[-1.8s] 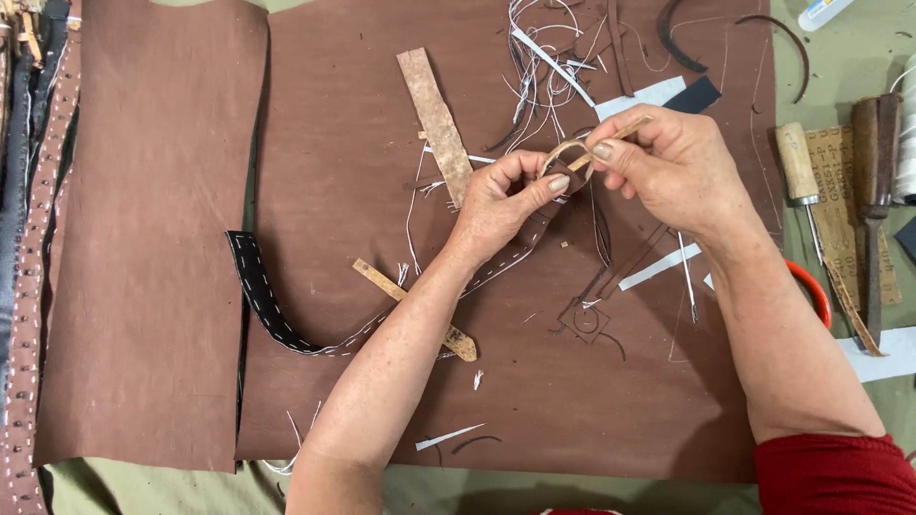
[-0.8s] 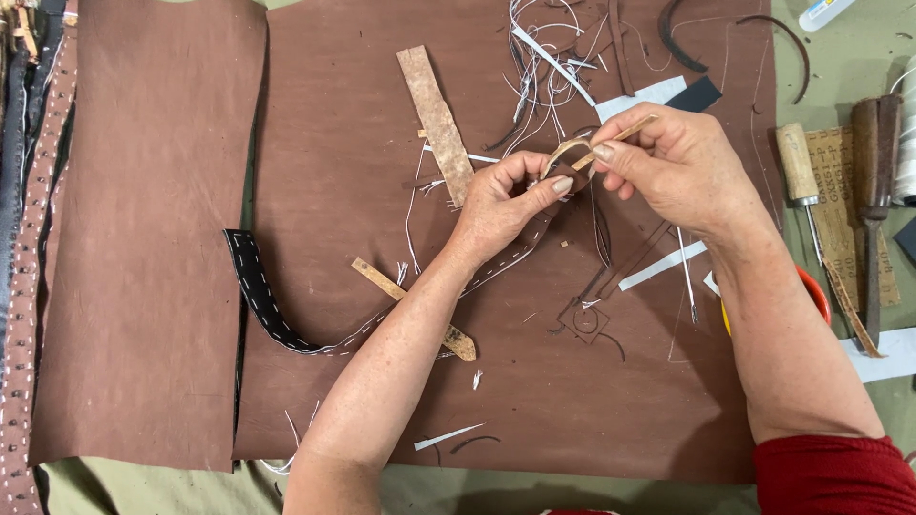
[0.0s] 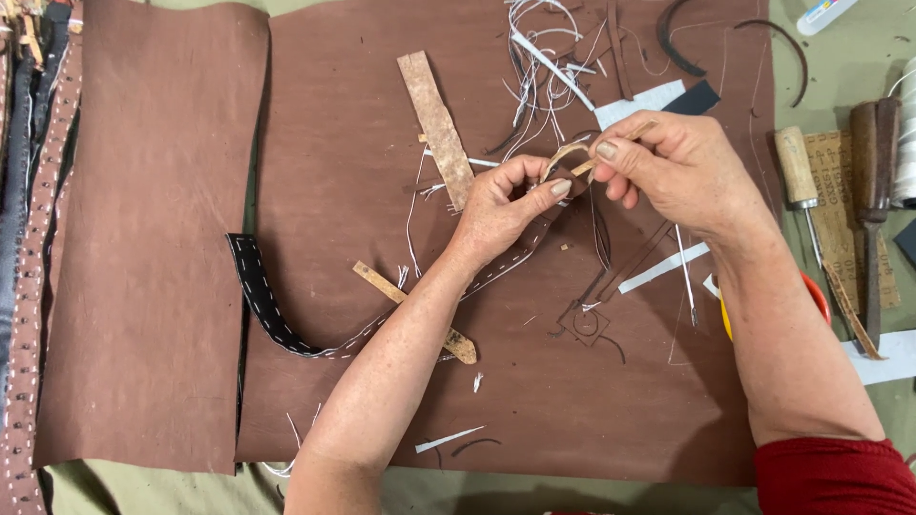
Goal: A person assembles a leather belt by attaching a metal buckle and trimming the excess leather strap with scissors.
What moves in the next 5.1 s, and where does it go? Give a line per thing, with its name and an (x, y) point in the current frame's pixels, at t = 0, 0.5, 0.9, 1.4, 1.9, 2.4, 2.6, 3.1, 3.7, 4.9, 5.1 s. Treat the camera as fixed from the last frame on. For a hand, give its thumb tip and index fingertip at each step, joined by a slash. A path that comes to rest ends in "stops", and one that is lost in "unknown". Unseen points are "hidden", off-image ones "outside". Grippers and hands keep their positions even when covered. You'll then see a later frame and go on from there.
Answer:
right hand: (602, 142)/(595, 153) (597, 137)/(592, 146) (594, 139)/(590, 146) (599, 149)/(594, 156) (603, 146)/(595, 155) (599, 159)/(589, 163) (595, 156)/(596, 172) (593, 141)/(595, 142) (591, 132)/(589, 141) (581, 143)/(584, 148) (579, 144)/(581, 148)

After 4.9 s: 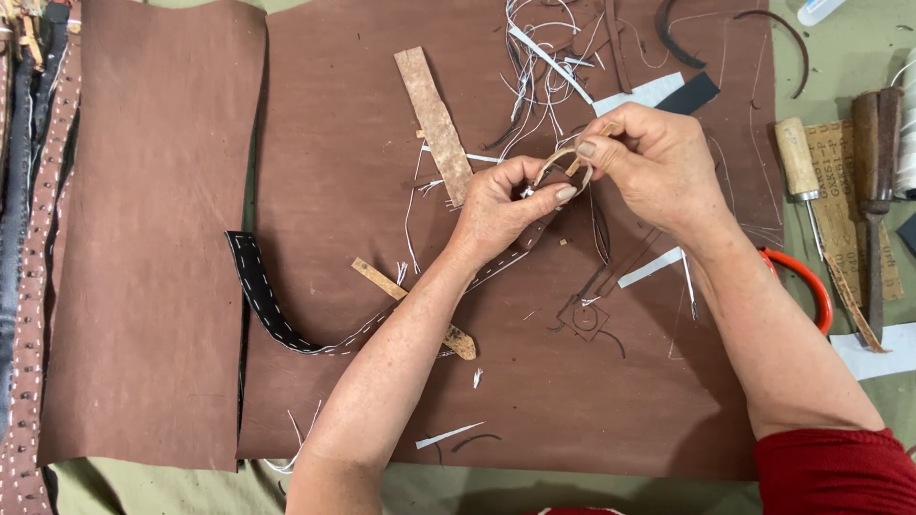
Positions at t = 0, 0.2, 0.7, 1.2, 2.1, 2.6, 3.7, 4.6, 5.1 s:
scissors with red and yellow handles: (770, 259) (770, 259) (770, 259) (770, 259) (770, 259) (770, 259) (739, 251) (706, 192) (675, 205)
left hand: (569, 194)/(559, 178) (567, 193)/(559, 178) (566, 192)/(557, 181) (570, 184)/(559, 162) (571, 179)/(562, 153) (554, 167)/(554, 148) (548, 165)/(547, 143) (544, 162)/(548, 165) (559, 169)/(562, 175)
right hand: (578, 139)/(581, 143) (576, 139)/(578, 144) (568, 140)/(577, 145) (570, 135)/(577, 154) (569, 135)/(576, 140) (581, 139)/(572, 123) (756, 310)/(773, 267) (703, 252)/(694, 181) (667, 285)/(664, 197)

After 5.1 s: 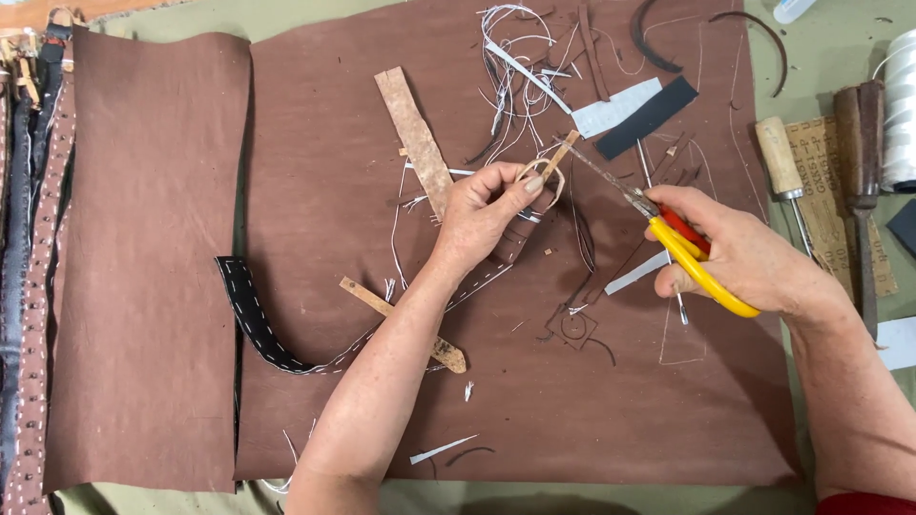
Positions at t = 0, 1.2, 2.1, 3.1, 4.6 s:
scissors with red and yellow handles: (651, 212) (643, 218) (639, 219) (640, 230) (695, 169)
left hand: (536, 180)/(541, 186) (550, 193)/(550, 201) (551, 194)/(549, 201) (552, 198)/(550, 203) (546, 195)/(546, 165)
right hand: (653, 290)/(647, 202) (645, 292)/(639, 204) (631, 268)/(637, 211) (629, 261)/(638, 222) (708, 204)/(729, 164)

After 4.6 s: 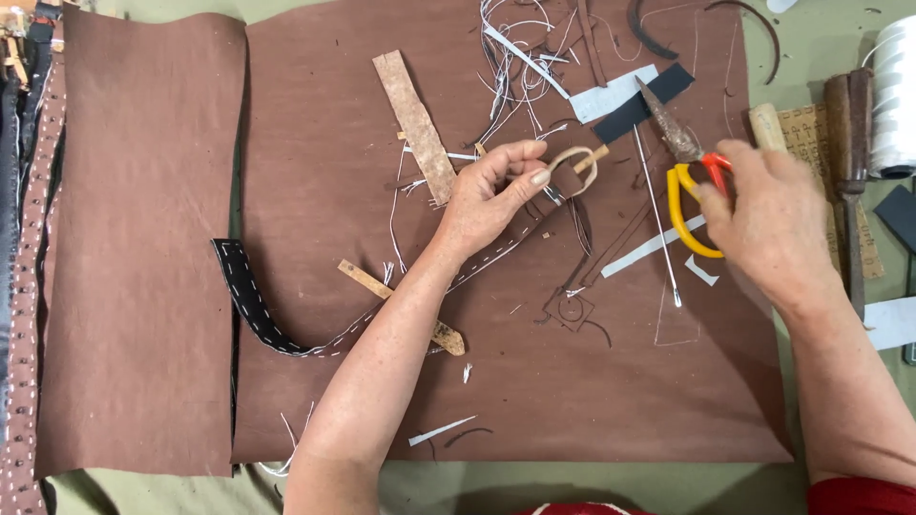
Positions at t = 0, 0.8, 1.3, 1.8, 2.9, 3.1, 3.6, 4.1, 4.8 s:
stitched brown and black leather belt with buckle: (465, 269) (396, 297) (398, 296) (399, 296) (467, 224) stops
left hand: (544, 176)/(543, 147) (559, 213)/(544, 166) (560, 212)/(550, 165) (561, 199)/(554, 166) (515, 112)/(512, 101) (521, 107)/(514, 100) (504, 94)/(491, 67) (508, 93)/(491, 62) (514, 98)/(501, 69)
right hand: (702, 187)/(722, 148) (597, 165)/(588, 149) (604, 161)/(600, 150) (597, 162)/(593, 154) (527, 85)/(527, 92) (527, 81)/(525, 79) (531, 67)/(526, 53) (527, 74)/(516, 61) (523, 78)/(517, 64)

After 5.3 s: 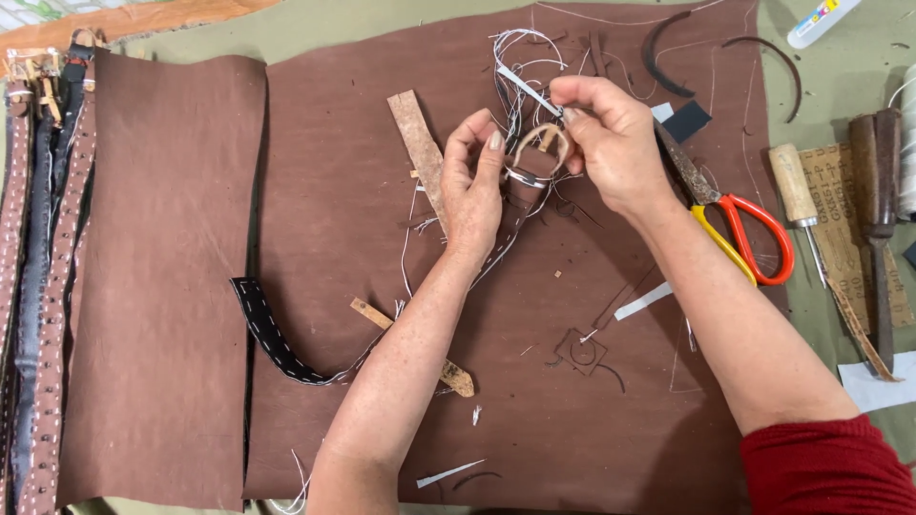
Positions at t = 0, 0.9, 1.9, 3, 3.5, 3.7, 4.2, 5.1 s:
stitched brown and black leather belt with buckle: (482, 266) (474, 271) (448, 270) (445, 264) (443, 264) (443, 266) (444, 267) (449, 274)
left hand: (495, 138)/(487, 115) (471, 130)/(468, 122) (508, 158)/(503, 162) (472, 136)/(476, 138) (469, 132)/(471, 134) (473, 133)/(474, 133) (479, 131)/(481, 127) (507, 163)/(498, 139)
right hand: (571, 118)/(551, 87) (538, 152)/(535, 107) (537, 134)/(538, 100) (516, 157)/(521, 167) (524, 151)/(524, 157) (520, 144)/(519, 155) (526, 152)/(525, 159) (517, 154)/(518, 155)

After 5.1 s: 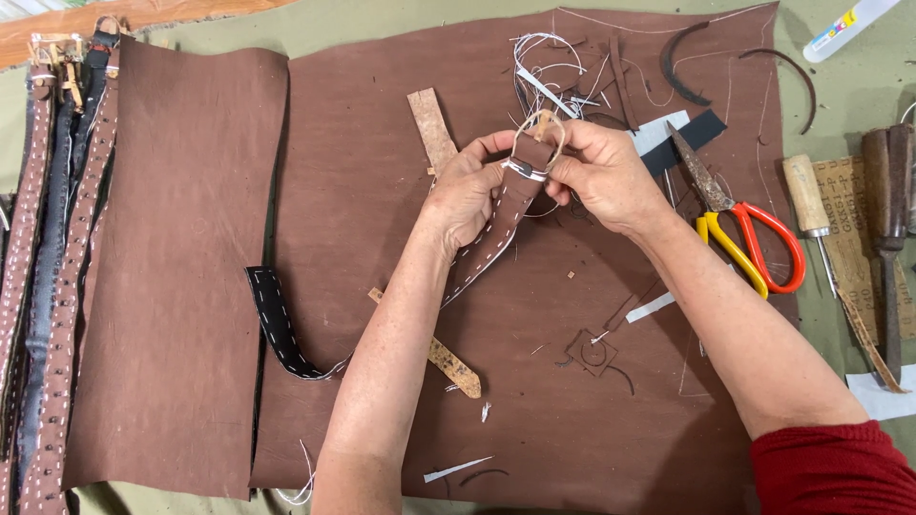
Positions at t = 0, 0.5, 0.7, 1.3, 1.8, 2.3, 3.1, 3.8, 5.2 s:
stitched brown and black leather belt with buckle: (462, 272) (465, 284) (465, 285) (467, 286) (466, 279) (390, 337) (456, 339) (412, 292) (446, 327)
left hand: (524, 164)/(515, 140) (536, 178)/(537, 149) (527, 184)/(527, 159) (540, 184)/(539, 167) (518, 163)/(519, 157) (543, 216)/(487, 172) (520, 209)/(502, 151) (309, 426)/(294, 377) (516, 214)/(515, 212)
right hand: (535, 155)/(537, 156) (536, 170)/(531, 164) (537, 171)/(530, 164) (527, 163)/(517, 160) (530, 157)/(519, 150) (522, 164)/(508, 154) (537, 169)/(539, 169) (556, 137)/(577, 148) (546, 225)/(552, 226)

